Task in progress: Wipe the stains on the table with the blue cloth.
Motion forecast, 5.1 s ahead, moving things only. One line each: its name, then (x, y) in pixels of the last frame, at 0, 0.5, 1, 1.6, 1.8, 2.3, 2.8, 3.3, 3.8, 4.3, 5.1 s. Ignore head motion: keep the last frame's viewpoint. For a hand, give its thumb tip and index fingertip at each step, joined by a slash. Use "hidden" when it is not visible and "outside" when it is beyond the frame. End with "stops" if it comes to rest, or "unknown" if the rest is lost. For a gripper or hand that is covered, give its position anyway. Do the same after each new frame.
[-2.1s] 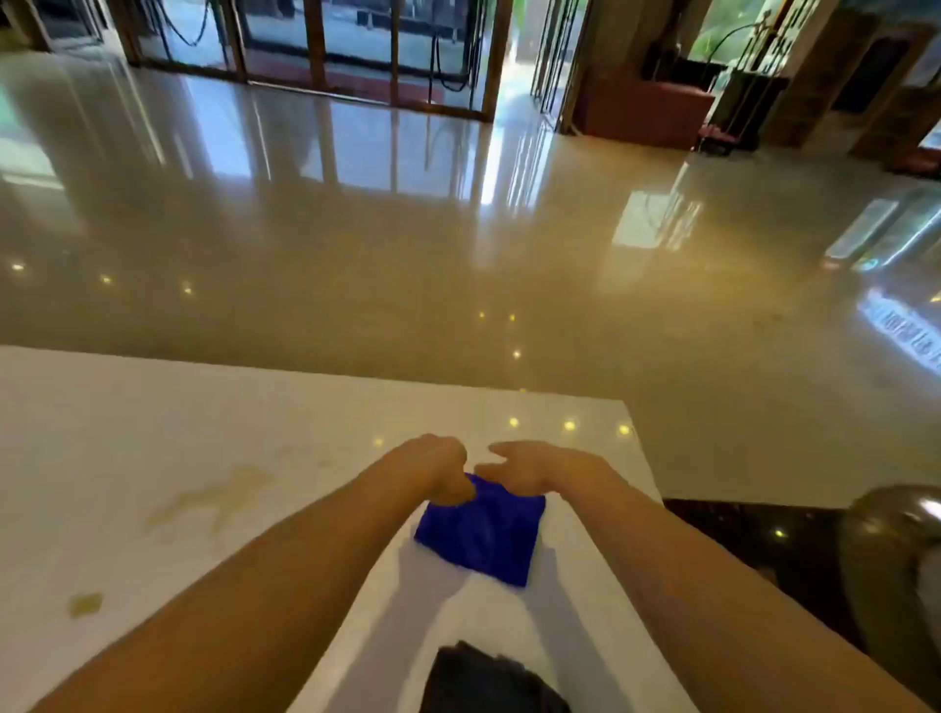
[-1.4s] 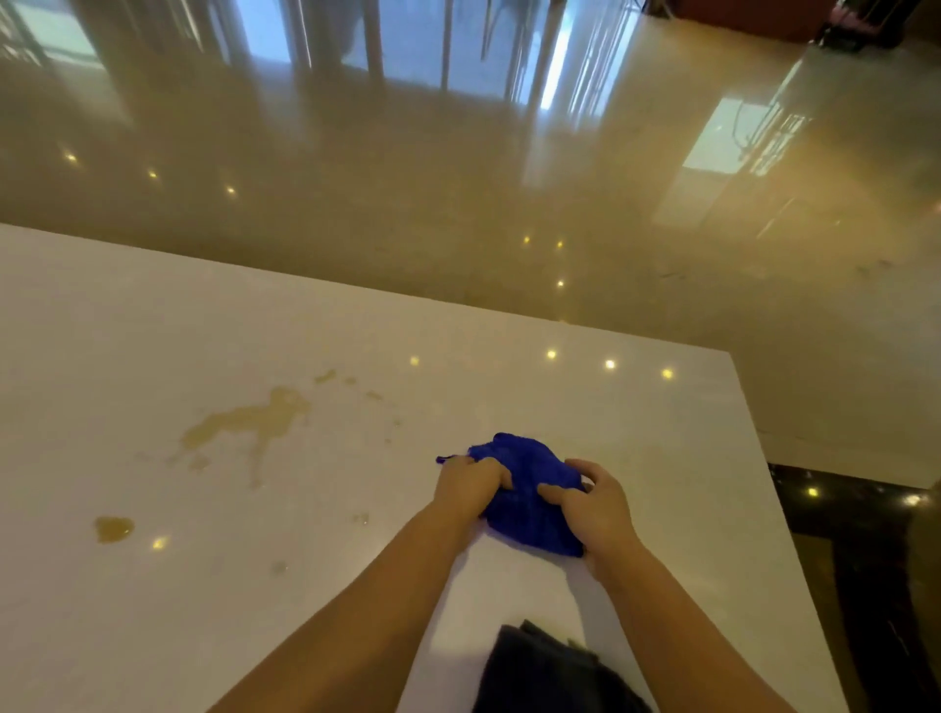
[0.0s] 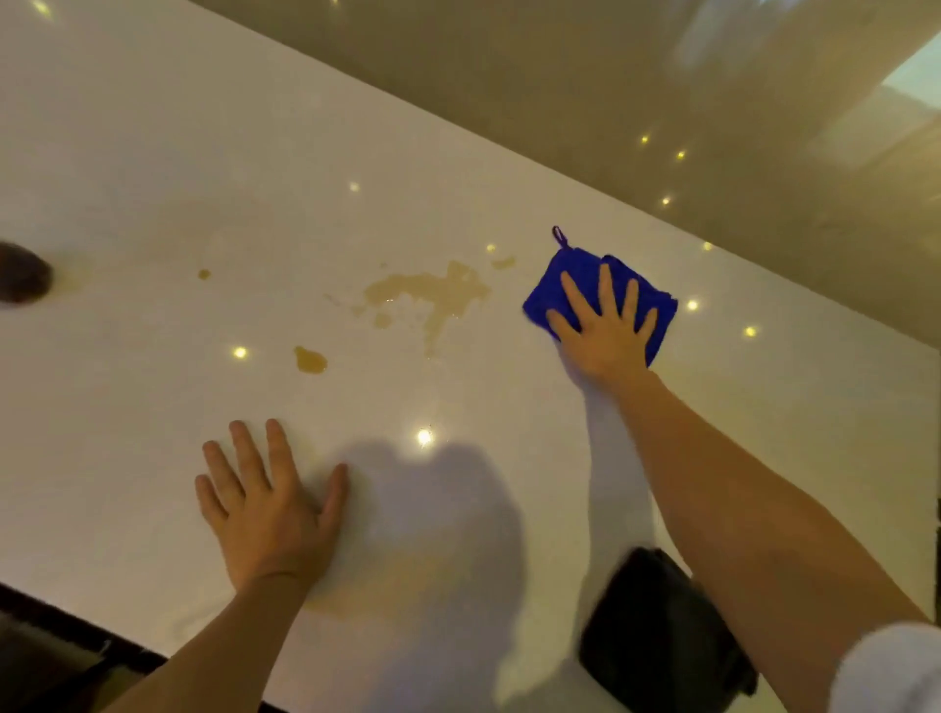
blue cloth: (600, 304) (536, 393) (473, 299) (360, 319) (351, 343) (379, 368) (378, 282) (196, 311) (453, 270) (436, 438) (430, 503)
left hand: (340, 471)/(271, 431) (339, 468)/(277, 434) (338, 465)/(272, 427) (344, 464)/(279, 429) (343, 468)/(281, 431) (350, 471)/(278, 430) (351, 474)/(279, 432) (353, 469)/(281, 430) (349, 469)/(275, 429) (286, 503)/(279, 456) (409, 542)/(396, 526)
right hand: (548, 315)/(565, 280) (489, 439)/(509, 354) (403, 307)/(444, 256) (295, 340)/(302, 289) (331, 380)/(297, 361) (350, 416)/(320, 371) (308, 295)/(319, 252) (142, 337)/(122, 311) (386, 278)/(404, 240) (350, 447)/(382, 399) (449, 534)/(466, 502)

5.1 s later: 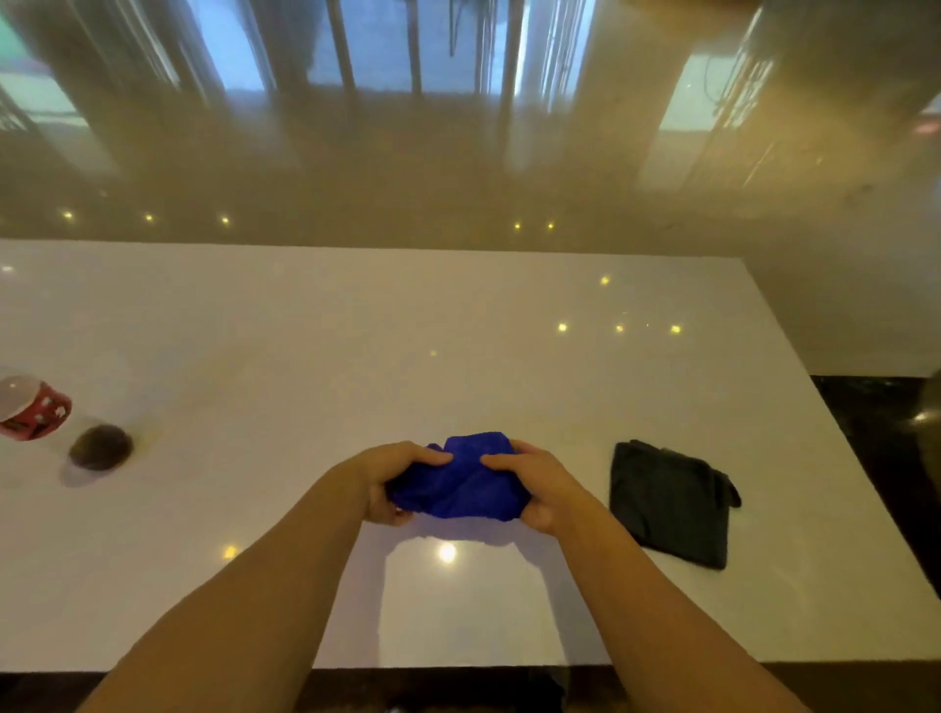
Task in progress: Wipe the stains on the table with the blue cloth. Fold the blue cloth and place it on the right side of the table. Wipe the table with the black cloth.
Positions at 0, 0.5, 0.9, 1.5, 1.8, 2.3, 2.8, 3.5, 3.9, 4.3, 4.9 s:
blue cloth: (460, 478) (642, 361) stops
black cloth: (670, 503) (670, 503) (660, 511) (522, 460) (515, 393) (491, 593) (382, 330) (347, 330) (387, 640) (279, 334) (302, 498)
left hand: (453, 472)/(441, 480) (631, 350)/(619, 316) (654, 463)/(617, 455) (449, 437)/(420, 432) (392, 494)/(335, 484) (390, 498)/(334, 489) (368, 504)/(311, 496) (231, 514)/(176, 522) (220, 511)/(159, 524) (217, 516)/(156, 525) (207, 506)/(157, 522)
right hand: (478, 467)/(481, 451) (695, 349)/(707, 325) (681, 482)/(696, 472) (518, 429)/(521, 394) (483, 404)/(482, 369) (459, 621)/(426, 588) (350, 347)/(347, 315) (313, 342)/(320, 312) (354, 666)/(317, 631) (241, 346)/(246, 320) (263, 539)/(230, 508)

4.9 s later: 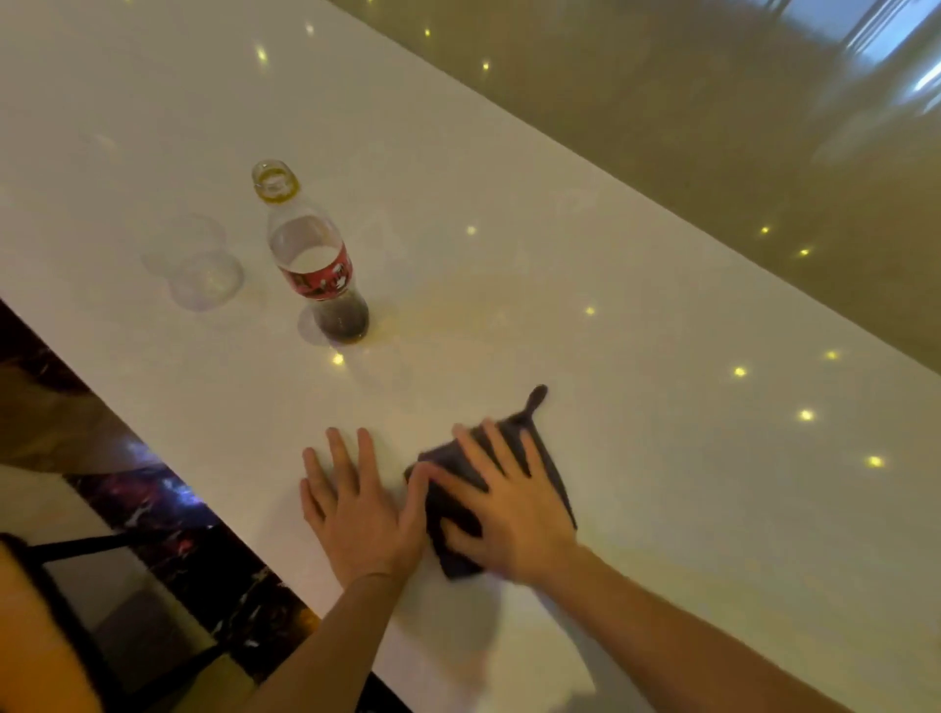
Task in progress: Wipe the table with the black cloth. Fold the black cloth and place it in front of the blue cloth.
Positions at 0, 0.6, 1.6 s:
black cloth: (490, 495) outside outside
left hand: (417, 465)/(360, 431) (476, 609)/(414, 568) outside
right hand: (442, 527)/(427, 466) outside/(504, 657) outside

